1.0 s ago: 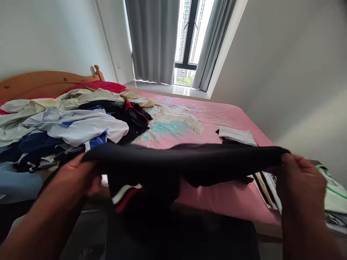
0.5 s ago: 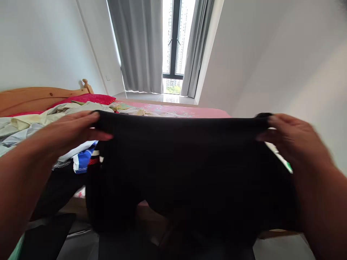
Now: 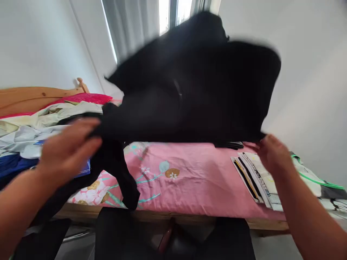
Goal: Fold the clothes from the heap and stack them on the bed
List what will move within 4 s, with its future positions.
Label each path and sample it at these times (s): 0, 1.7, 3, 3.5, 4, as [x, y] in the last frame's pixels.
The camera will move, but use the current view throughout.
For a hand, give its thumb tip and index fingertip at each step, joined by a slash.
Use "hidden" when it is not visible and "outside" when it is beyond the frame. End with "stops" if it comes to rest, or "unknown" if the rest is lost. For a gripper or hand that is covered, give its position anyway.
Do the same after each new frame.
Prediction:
black zip-up jacket: [187, 94] [176, 190] [178, 180] [173, 182] [163, 175]
left hand: [107, 159]/[111, 150] [204, 115]/[204, 115] [136, 189]/[135, 192] unknown
right hand: [262, 138]/[259, 139] [233, 131]/[228, 133] [212, 185]/[212, 183] [196, 191]/[198, 197] [197, 163]/[193, 168]

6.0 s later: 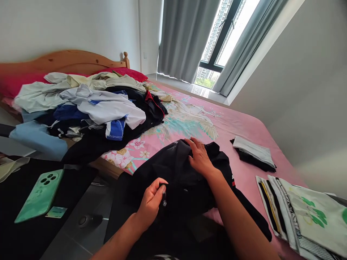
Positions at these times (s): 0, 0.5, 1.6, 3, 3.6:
black zip-up jacket: [187, 184] [193, 193] [206, 209] [213, 213] [210, 206]
left hand: [166, 185]/[168, 188] [142, 163]/[144, 166] [166, 180]/[165, 192] [181, 197]/[183, 211] [179, 206]/[168, 218]
right hand: [191, 156]/[186, 140] [262, 198]/[259, 190] [170, 198]/[171, 204] [176, 212]/[174, 217] [178, 204]/[180, 215]

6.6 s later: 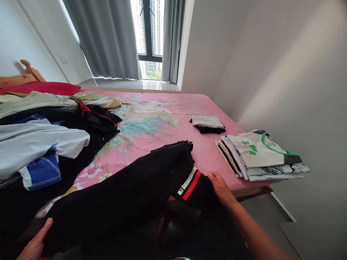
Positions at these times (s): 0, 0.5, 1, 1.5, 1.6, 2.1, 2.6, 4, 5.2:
black zip-up jacket: [141, 195] [165, 209] [176, 202] [184, 197] [186, 184] [179, 178] [176, 174] [177, 175] [177, 177]
right hand: [212, 176]/[212, 182] [253, 239]/[256, 248] [218, 200]/[216, 197] [235, 192]/[235, 195] [241, 179]/[242, 181] [212, 151]/[209, 149] [191, 145]/[185, 143] [182, 146]/[183, 142] [184, 146]/[183, 143]

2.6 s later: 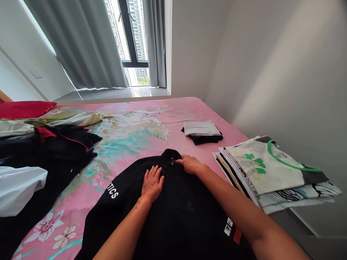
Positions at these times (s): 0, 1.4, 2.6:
right hand: [184, 165]/[177, 162] [174, 167]/[175, 160] [176, 169]/[174, 164]

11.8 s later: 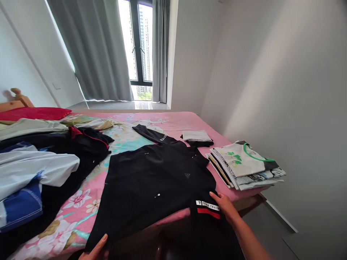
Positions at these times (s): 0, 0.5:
right hand: [210, 192]/[208, 193] [214, 196]/[213, 199]

